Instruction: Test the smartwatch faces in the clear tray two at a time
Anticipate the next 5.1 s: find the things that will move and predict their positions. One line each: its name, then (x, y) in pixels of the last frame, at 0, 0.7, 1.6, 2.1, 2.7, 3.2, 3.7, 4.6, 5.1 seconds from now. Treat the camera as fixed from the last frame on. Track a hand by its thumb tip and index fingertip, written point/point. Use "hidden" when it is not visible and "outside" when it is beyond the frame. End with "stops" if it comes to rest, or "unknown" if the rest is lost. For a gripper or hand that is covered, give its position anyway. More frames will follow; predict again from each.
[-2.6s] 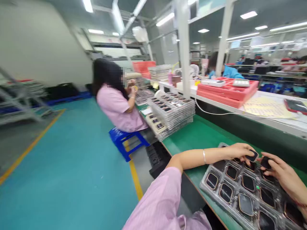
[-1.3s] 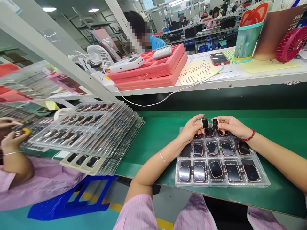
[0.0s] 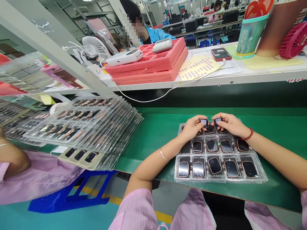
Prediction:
rose-gold smartwatch face: (204, 123) (203, 123) (202, 120) (226, 137) (281, 173) (254, 150) (231, 130) (204, 119) (203, 119)
left hand: (207, 123)/(208, 119) (208, 124)/(206, 119) (205, 124)/(203, 116) (227, 158)/(239, 158) (276, 171)/(285, 177) (274, 177)/(283, 182) (238, 134)/(236, 130) (206, 125)/(207, 115) (204, 124)/(207, 114)
right hand: (215, 125)/(212, 120) (215, 125)/(211, 121) (211, 126)/(206, 125) (211, 125)/(207, 126) stops

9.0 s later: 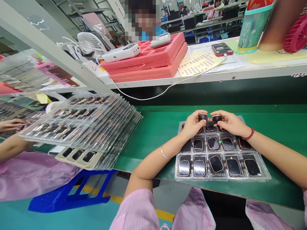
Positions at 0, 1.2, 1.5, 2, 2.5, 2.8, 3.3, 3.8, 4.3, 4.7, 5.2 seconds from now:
left hand: (207, 122)/(207, 114) (209, 123)/(209, 114) (204, 113)/(208, 109) (192, 104)/(206, 106) (210, 122)/(209, 113) (208, 123)/(208, 112) (209, 121)/(206, 112) (207, 117)/(207, 118) (206, 118)/(207, 112) (207, 119)/(206, 112) (207, 117)/(205, 117)
right hand: (217, 124)/(210, 116) (217, 123)/(210, 115) (219, 124)/(211, 113) (219, 119)/(214, 110) (217, 119)/(213, 112) (216, 121)/(212, 114) (217, 123)/(211, 115) (215, 120)/(213, 121) (214, 122)/(214, 121) (216, 123)/(212, 117) (215, 122)/(214, 122)

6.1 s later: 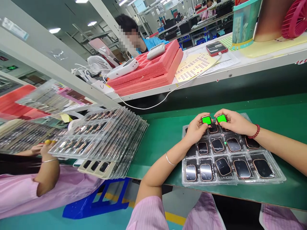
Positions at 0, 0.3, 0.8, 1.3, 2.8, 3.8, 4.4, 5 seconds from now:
right hand: (218, 125)/(215, 118) (219, 125)/(214, 118) (220, 123)/(212, 116) (218, 125)/(213, 109) (219, 127)/(214, 118) (219, 127)/(213, 121) stops

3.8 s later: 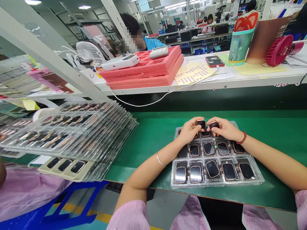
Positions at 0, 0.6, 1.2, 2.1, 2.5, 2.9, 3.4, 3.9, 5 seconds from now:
rose-gold smartwatch face: (201, 124) (201, 125) (200, 126) (201, 124) (199, 122) (232, 209) (201, 118) (201, 121) (201, 122)
rose-gold smartwatch face: (213, 125) (213, 126) (214, 127) (214, 126) (213, 124) (213, 123) (242, 167) (226, 154) (213, 120)
left hand: (203, 127)/(204, 120) (203, 127)/(204, 120) (204, 127)/(204, 122) (202, 129)/(205, 119) (201, 131)/(201, 117) (229, 218)/(256, 215) (203, 129)/(205, 114) (206, 124)/(205, 117) (202, 128)/(204, 118)
right hand: (212, 132)/(207, 125) (212, 133)/(206, 126) (211, 130)/(206, 126) (213, 133)/(208, 126) (212, 131)/(206, 122) (215, 118)/(207, 117) (269, 183)/(226, 149) (240, 149)/(211, 134) (211, 125)/(207, 117)

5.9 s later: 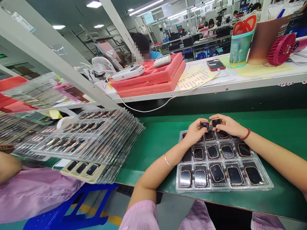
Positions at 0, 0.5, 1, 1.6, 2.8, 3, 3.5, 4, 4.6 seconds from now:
rose-gold smartwatch face: (204, 126) (203, 125) (205, 121) (207, 123) (204, 124) (204, 125) (188, 155) (187, 155) (185, 155)
rose-gold smartwatch face: (216, 122) (217, 122) (215, 120) (214, 123) (215, 123) (216, 124) (238, 133) (236, 134) hidden
rose-gold smartwatch face: (198, 154) (198, 154) (198, 154) (198, 154) (198, 154) (198, 154) (198, 154) (200, 142) (206, 122)
rose-gold smartwatch face: (213, 152) (213, 152) (213, 152) (213, 152) (213, 152) (213, 152) (213, 152) (215, 142) (215, 119)
left hand: (208, 130)/(208, 123) (207, 129)/(206, 118) (207, 122)/(205, 114) (209, 124)/(204, 113) (207, 129)/(207, 121) (208, 127)/(207, 121) (189, 150)/(192, 146) (206, 142)/(205, 139) (206, 122)/(206, 114)
right hand: (214, 127)/(209, 120) (216, 129)/(209, 120) (215, 121)/(211, 115) (214, 125)/(209, 119) (215, 128)/(209, 121) (214, 127)/(209, 121) (232, 131)/(230, 129) (214, 145)/(217, 142) (215, 121)/(211, 114)

